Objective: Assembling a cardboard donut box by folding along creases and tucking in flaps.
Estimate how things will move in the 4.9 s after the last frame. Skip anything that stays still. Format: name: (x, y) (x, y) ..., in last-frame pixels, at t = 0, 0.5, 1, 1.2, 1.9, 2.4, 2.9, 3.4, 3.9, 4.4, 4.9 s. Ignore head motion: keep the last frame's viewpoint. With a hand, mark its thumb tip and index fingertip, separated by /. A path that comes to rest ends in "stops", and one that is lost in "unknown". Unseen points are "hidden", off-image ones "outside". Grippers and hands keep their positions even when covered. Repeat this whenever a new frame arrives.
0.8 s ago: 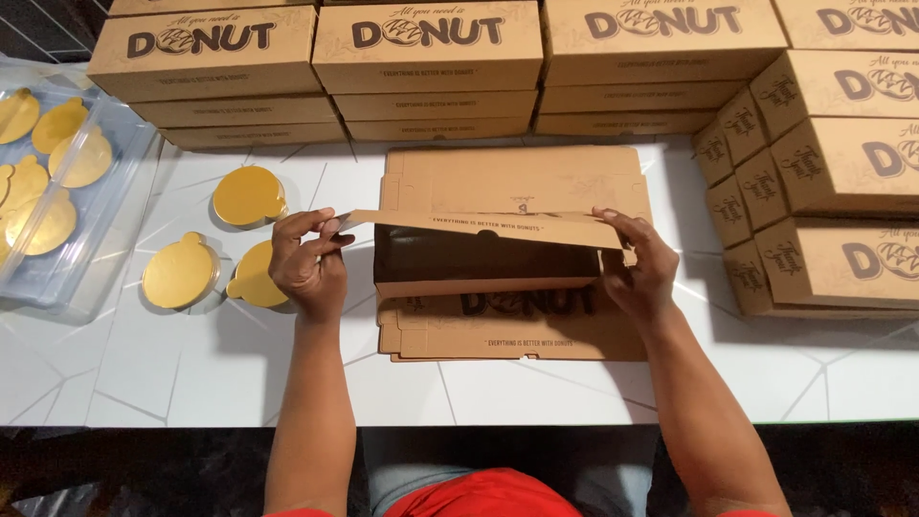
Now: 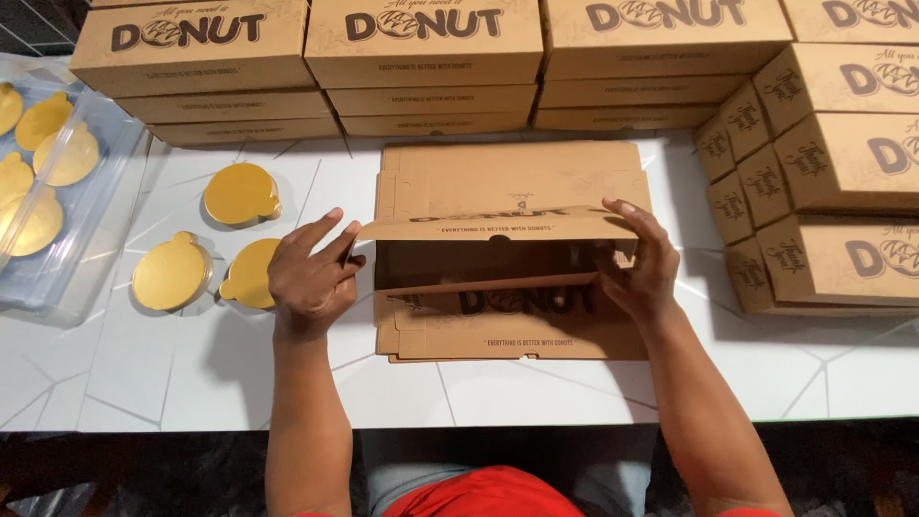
brown cardboard donut box: (491, 250) (488, 241) (488, 240) (485, 240) (489, 247) (487, 247) (487, 247) (481, 236) (469, 228) stops
left hand: (358, 241)/(358, 270) (345, 278)/(347, 293) (394, 288)/(389, 215) (407, 282)/(401, 230) (426, 270)/(424, 238) (425, 267)/(422, 245) (422, 265)/(419, 243) (406, 240)/(389, 224) (502, 253)/(533, 188) (501, 202)/(536, 177) (575, 291)/(576, 281)
right hand: (600, 238)/(624, 208) (609, 284)/(590, 215) (590, 264)/(599, 208) (577, 261)/(591, 215) (564, 255)/(572, 230) (566, 252)/(571, 232) (564, 254)/(573, 234) (569, 254)/(597, 205) (571, 256)/(598, 206) (591, 235)/(606, 217) (583, 238)/(600, 220)

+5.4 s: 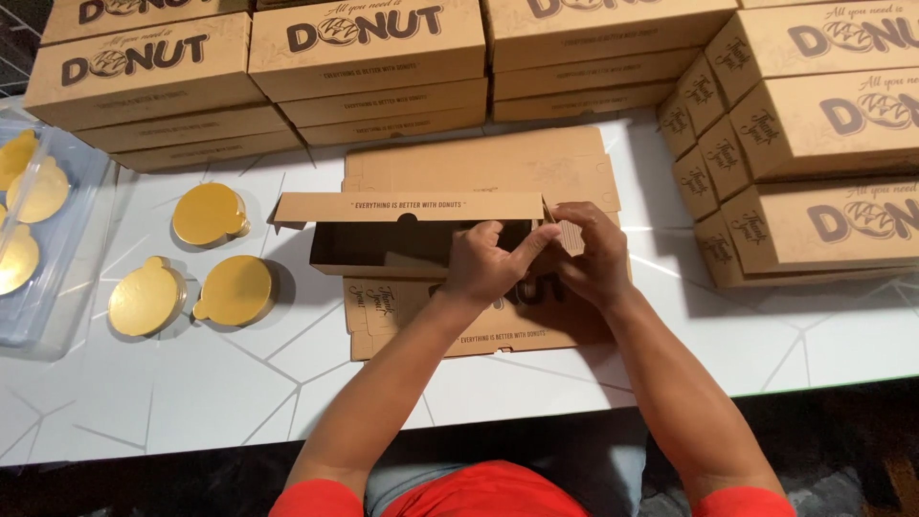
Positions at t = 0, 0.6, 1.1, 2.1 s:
left hand: (551, 230)/(504, 256) (518, 238)/(518, 247) (515, 239)/(519, 248) (520, 250)/(514, 253)
right hand: (546, 231)/(551, 214) (544, 236)/(542, 222) (544, 229)/(539, 225) (542, 236)/(538, 232)

